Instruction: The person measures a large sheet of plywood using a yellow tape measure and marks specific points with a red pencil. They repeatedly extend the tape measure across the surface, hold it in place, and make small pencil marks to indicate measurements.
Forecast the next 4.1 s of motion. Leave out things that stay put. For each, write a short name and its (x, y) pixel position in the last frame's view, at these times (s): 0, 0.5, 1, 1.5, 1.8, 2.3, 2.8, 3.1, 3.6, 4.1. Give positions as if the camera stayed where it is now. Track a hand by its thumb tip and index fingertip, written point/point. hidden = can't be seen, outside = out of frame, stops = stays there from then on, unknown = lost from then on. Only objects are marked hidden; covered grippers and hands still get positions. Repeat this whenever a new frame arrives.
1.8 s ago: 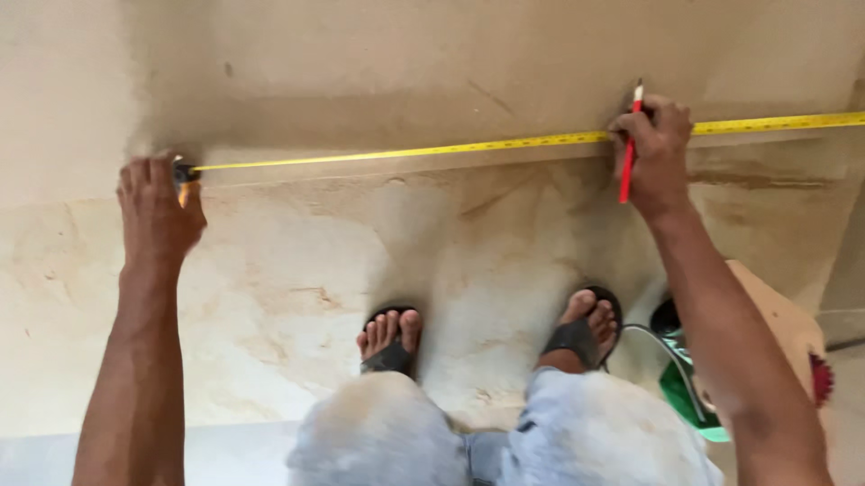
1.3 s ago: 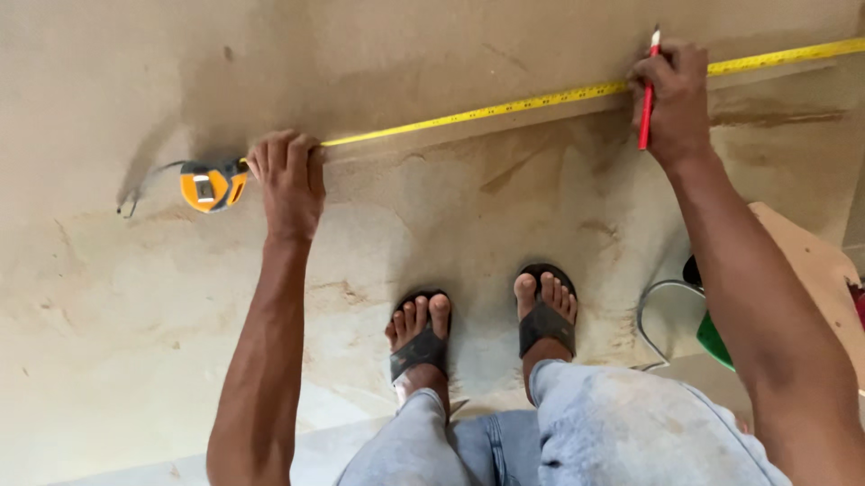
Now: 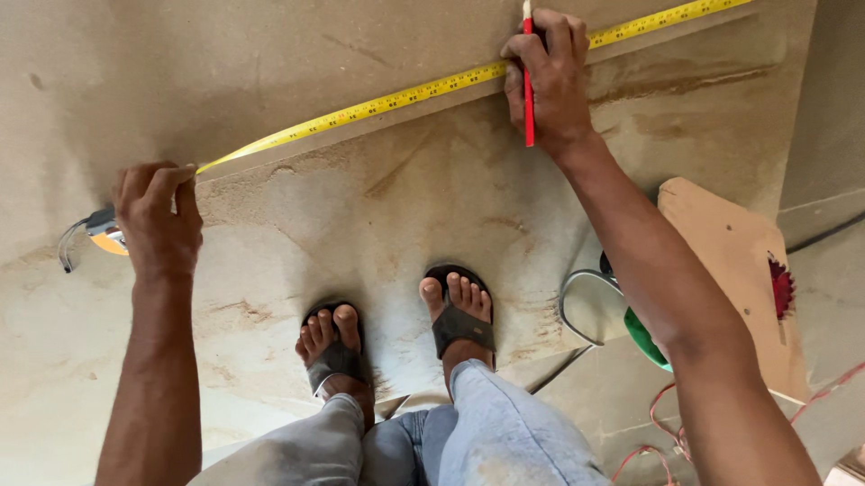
yellow tape measure: (108, 232) (106, 230) (109, 229) (107, 231) (107, 232) (117, 234) (120, 234) (116, 237) (127, 233) (135, 215)
red pencil: (528, 74) (530, 75) (531, 74) (528, 72) (522, 79) (520, 91) (523, 91) (520, 92) (530, 61) (484, 10)
left hand: (187, 174)/(190, 181) (185, 174)/(187, 181) (189, 171)/(191, 182) (189, 176)/(191, 179) (196, 174)/(196, 177) (208, 177)/(208, 173) (211, 175)/(210, 173) (210, 176)/(209, 175) (213, 165)/(215, 165) (217, 156)/(220, 150)
right hand: (514, 67)/(508, 52) (520, 61)/(515, 54) (520, 57)/(515, 52) (516, 61)/(513, 52) (511, 74)/(507, 60) (509, 82)/(506, 67) (512, 82)/(509, 69) (509, 83)/(506, 70) (512, 59)/(499, 21) outside

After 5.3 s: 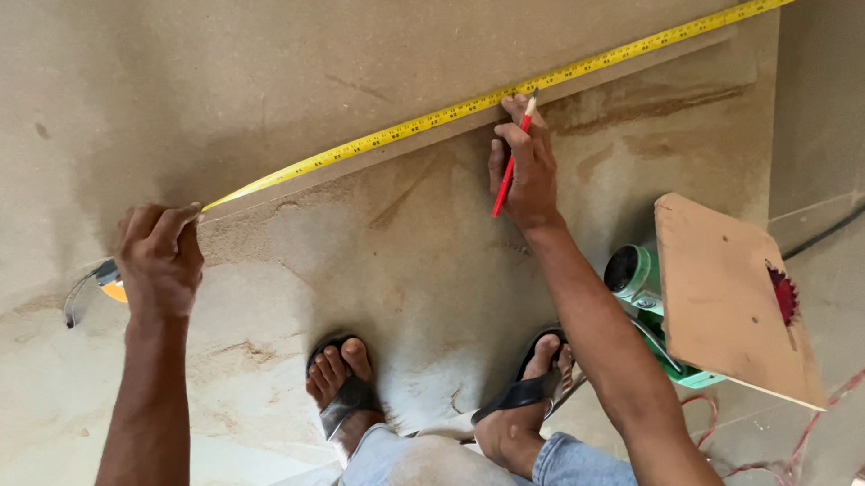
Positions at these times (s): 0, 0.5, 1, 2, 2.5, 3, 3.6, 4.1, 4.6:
yellow tape measure: (112, 281) (114, 283) (127, 277) (156, 268) (126, 263) (138, 247) (133, 258) (160, 251) (166, 239)
red pencil: (514, 155) (516, 156) (519, 151) (515, 152) (508, 144) (513, 139) (509, 141) (449, 203) (346, 159)
left hand: (191, 215)/(198, 217) (194, 208)/(199, 216) (226, 198)/(219, 199) (260, 186)/(255, 183) (234, 191)/(235, 189) (231, 190)/(230, 193) (232, 189)/(235, 189) (266, 175)/(265, 174) (261, 171)/(264, 158)
right hand: (501, 137)/(502, 129) (503, 138)/(503, 129) (507, 138)/(507, 128) (505, 142)/(503, 128) (495, 132)/(494, 117) (500, 126)/(500, 112) (499, 125)/(496, 114) (425, 169)/(413, 144) (308, 174)/(302, 167)

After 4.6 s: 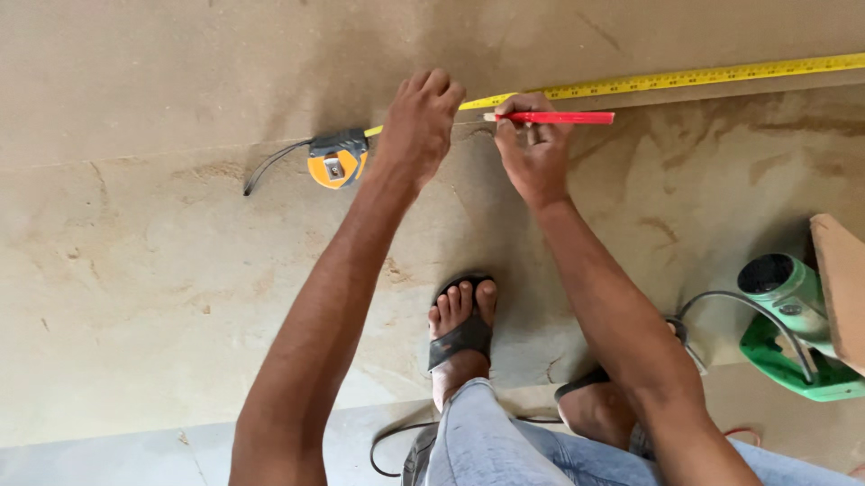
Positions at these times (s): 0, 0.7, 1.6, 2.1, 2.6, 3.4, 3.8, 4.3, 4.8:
yellow tape measure: (337, 159) (340, 163) (340, 163) (337, 161) (337, 162) (335, 163) (335, 164) (336, 163) (357, 136)
red pencil: (549, 117) (534, 124) (534, 123) (534, 122) (536, 121) (533, 122) (549, 119) (503, 118) (509, 118)
left hand: (448, 114)/(457, 102) (451, 117)/(456, 106) (445, 120)/(454, 104) (445, 116)/(452, 103) (443, 117)/(454, 102) (441, 117)/(454, 100) (440, 119)/(452, 100) (441, 119)/(453, 101) (368, 149)/(354, 114)
right hand: (498, 126)/(502, 116) (494, 124)/(491, 114) (495, 125)/(490, 118) (494, 123)/(489, 116) (496, 124)/(489, 116) (492, 123)/(489, 112) (503, 124)/(495, 117) (481, 108)/(482, 99) (490, 107)/(489, 100)

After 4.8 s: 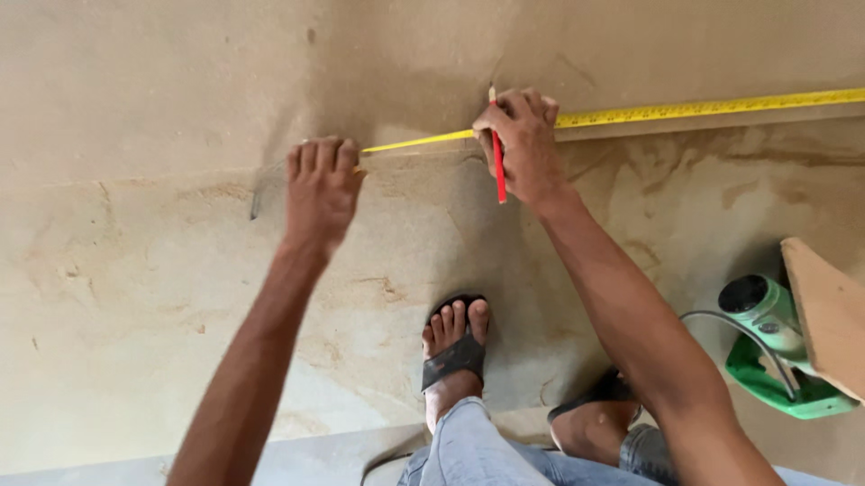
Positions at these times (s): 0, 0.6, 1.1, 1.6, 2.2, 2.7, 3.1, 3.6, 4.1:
yellow tape measure: (354, 162) (132, 174) (279, 191) (292, 182) (291, 177) (304, 180) stops
left hand: (366, 173)/(352, 141) (218, 179)/(213, 116) (380, 146)/(376, 142) (381, 148)/(382, 145) (378, 146)/(384, 139) (395, 144)/(394, 141) stops

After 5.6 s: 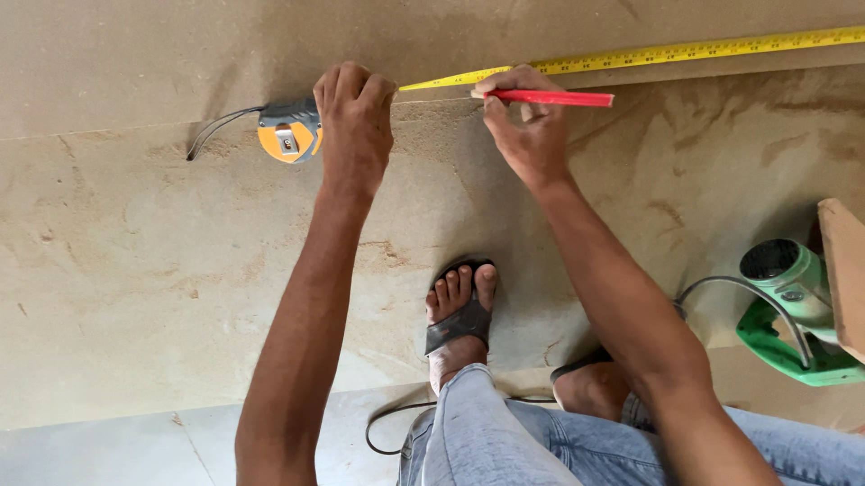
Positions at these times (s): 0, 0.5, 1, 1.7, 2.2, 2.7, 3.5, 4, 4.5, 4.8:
red pencil: (542, 97) (529, 98) (529, 94) (529, 91) (526, 92) (524, 96) (529, 98) (524, 98) stops
left hand: (394, 88)/(391, 87) (392, 87)/(389, 88) (393, 87)/(390, 88) (389, 86)/(389, 86) (387, 85)/(388, 87) (389, 89)/(386, 92) (379, 102)/(386, 94) stops
right hand: (488, 97)/(485, 91) (483, 94)/(479, 83) (483, 94)/(478, 85) (486, 97)/(478, 89) (483, 95)/(479, 89) (481, 104)/(474, 101) (512, 85)/(509, 75) stops

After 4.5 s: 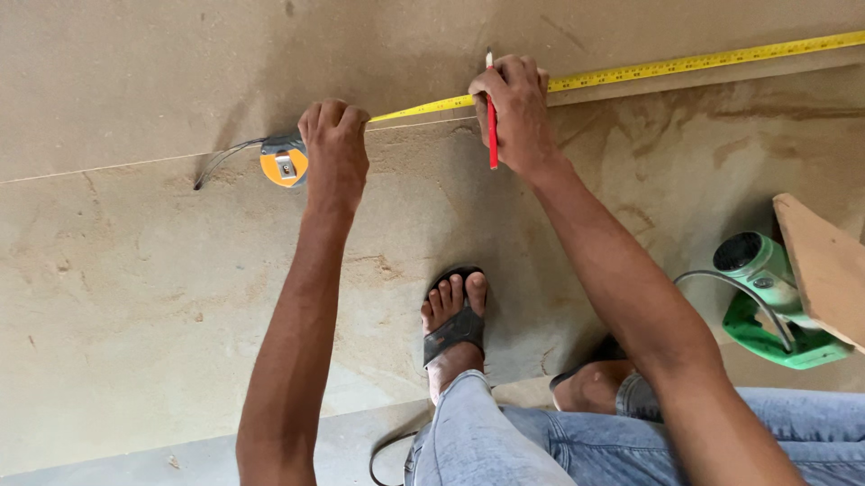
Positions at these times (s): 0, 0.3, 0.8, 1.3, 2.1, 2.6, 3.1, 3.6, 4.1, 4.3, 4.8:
yellow tape measure: (284, 159) (281, 160) (239, 145) (83, 170) (98, 174) (97, 182) stops
left hand: (360, 121)/(365, 117) (363, 122)/(363, 117) (282, 135)/(267, 117) (153, 142)/(154, 145) (168, 128)/(154, 131) (165, 129)/(151, 133) (161, 130)/(158, 131) (153, 144)/(153, 144) stops

